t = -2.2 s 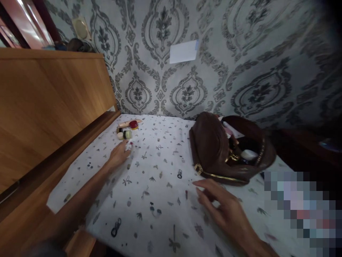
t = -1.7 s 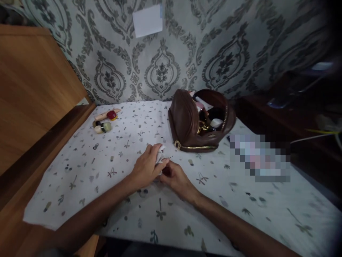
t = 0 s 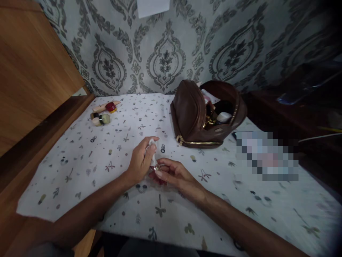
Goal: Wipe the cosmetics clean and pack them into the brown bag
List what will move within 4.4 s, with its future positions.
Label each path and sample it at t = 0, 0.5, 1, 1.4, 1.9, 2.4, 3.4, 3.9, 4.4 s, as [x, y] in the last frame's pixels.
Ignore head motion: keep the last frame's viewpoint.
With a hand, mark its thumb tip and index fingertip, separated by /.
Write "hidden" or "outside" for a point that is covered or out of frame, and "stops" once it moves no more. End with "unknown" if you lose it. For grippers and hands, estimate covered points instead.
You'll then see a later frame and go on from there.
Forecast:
white wipe: [153, 151] [168, 155] [168, 160] [158, 151] [167, 164] [164, 160] [160, 159] [166, 157] [207, 141]
red lip gloss tube: [157, 170] [172, 145] [171, 147] [161, 164] [171, 148] [169, 154] [174, 149] [201, 144] [245, 109]
left hand: [154, 143]/[159, 139] [171, 165]/[174, 140] [164, 160]/[173, 148] [157, 147]/[159, 146] [166, 160]/[170, 159] [164, 155]/[166, 155] [167, 151]/[165, 156] [170, 142]/[169, 157] [212, 145]/[216, 136]
right hand: [154, 172]/[152, 169] [169, 152]/[169, 150] [169, 153]/[167, 146] [163, 163]/[157, 155] [169, 150]/[166, 148] [169, 153]/[166, 146] [169, 154]/[178, 148] [209, 142]/[214, 135] [255, 104]/[254, 95]

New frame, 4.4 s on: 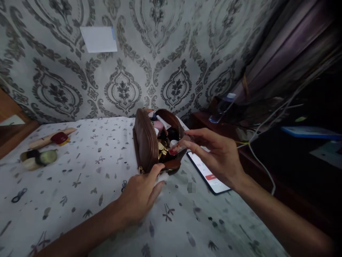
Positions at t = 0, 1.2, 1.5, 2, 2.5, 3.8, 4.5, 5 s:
white wipe: [160, 176] [158, 163] [157, 160] [159, 160] hidden [4, 152] hidden hidden
red lip gloss tube: [179, 146] [169, 141] hidden hidden hidden hidden hidden hidden
cream bottle with black cap: [30, 163] [30, 163] [30, 163] [30, 163] [30, 163] [30, 163] [32, 174] [33, 183]
left hand: [163, 181]/[167, 168] [144, 176]/[162, 162] [153, 165]/[160, 148] [150, 156]/[163, 143] [150, 153]/[157, 145] [9, 152]/[12, 151] unknown
right hand: [184, 143]/[183, 134] [168, 137]/[167, 136] [163, 147]/[163, 152] [169, 153]/[164, 157] [169, 158]/[164, 159] unknown

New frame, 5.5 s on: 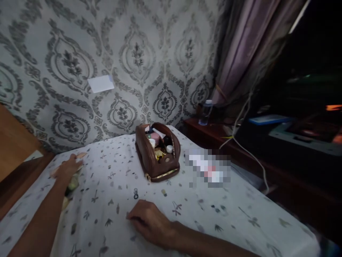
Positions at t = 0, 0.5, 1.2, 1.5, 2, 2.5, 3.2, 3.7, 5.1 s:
white wipe: hidden [119, 190] [128, 214] [120, 220] [118, 219] [121, 214] [133, 207] [124, 201] hidden
red jar with gold lid: [96, 172] [125, 185] [137, 208] [131, 218] [131, 212] [132, 208] [140, 212] [135, 211] [136, 222]
left hand: [84, 159]/[79, 160] [122, 174]/[120, 172] [136, 193]/[132, 194] [132, 192]/[128, 193] [127, 192]/[126, 198] [128, 192]/[125, 192] [134, 199]/[135, 193] [124, 193]/[125, 189] [134, 204]/[133, 202]
right hand: [134, 222]/[126, 221] [134, 208]/[135, 182] [133, 219]/[129, 197] [129, 233]/[124, 205] [125, 231]/[127, 194] [129, 230]/[135, 200] [133, 227]/[133, 207] [134, 227]/[130, 201] [129, 244]/[131, 213]

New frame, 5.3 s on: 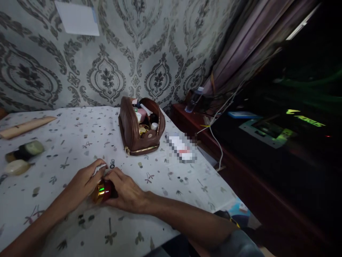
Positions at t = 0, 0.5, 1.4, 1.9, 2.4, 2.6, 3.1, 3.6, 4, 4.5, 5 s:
white wipe: hidden [115, 191] [88, 195] [98, 170] [88, 162] [86, 172] [109, 167] [102, 162] [99, 169] [93, 181] [107, 201]
red jar with gold lid: [105, 191] [105, 188] [106, 183] [107, 178] [107, 175] [105, 173] [115, 174] [102, 183] [102, 188] [103, 191] [110, 183]
left hand: [108, 167]/[107, 170] [117, 191]/[125, 177] [110, 164]/[109, 173] [105, 162]/[100, 170] [91, 161]/[92, 157] [87, 165]/[92, 155] [112, 161]/[116, 156] [105, 157]/[108, 160] [103, 164]/[104, 171] [89, 182]/[102, 170] [104, 191]/[109, 171]
right hand: [101, 205]/[101, 183] [107, 192]/[109, 178] [107, 188]/[105, 171] [103, 185]/[109, 162] [109, 182]/[106, 168] [108, 182]/[108, 162] [108, 181]/[109, 169] [104, 190]/[101, 172] [103, 198]/[100, 178] [107, 202]/[98, 181] [110, 193]/[104, 174]

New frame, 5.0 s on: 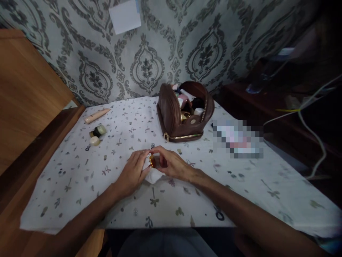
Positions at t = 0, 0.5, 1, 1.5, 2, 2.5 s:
white wipe: [152, 174] [150, 167] [151, 160] [151, 164] [148, 167] [143, 164]
left hand: [150, 166]/[152, 151] [157, 171]/[153, 156] [153, 156]/[148, 162] [153, 161]/[152, 156] [154, 171]/[149, 154] [146, 165]/[147, 164]
right hand: [154, 169]/[149, 154] [155, 172]/[153, 159] [154, 174]/[155, 163] [154, 172]/[147, 153] [153, 166]/[148, 157] [155, 151]/[155, 164]

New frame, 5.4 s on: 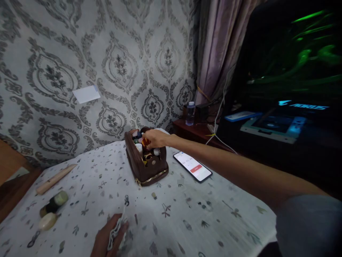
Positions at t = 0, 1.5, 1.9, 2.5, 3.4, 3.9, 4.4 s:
white wipe: hidden hidden [115, 194] [138, 133] [133, 130] stops
pale pink tube: [135, 133] [134, 134] [138, 128] [154, 124] [144, 128] [139, 134] [137, 137]
right hand: [148, 148]/[145, 142] [136, 134]/[134, 135] [142, 121]/[138, 123] [162, 112]/[159, 114] [150, 118]/[147, 120] [141, 131]/[138, 132] [141, 136]/[135, 138]

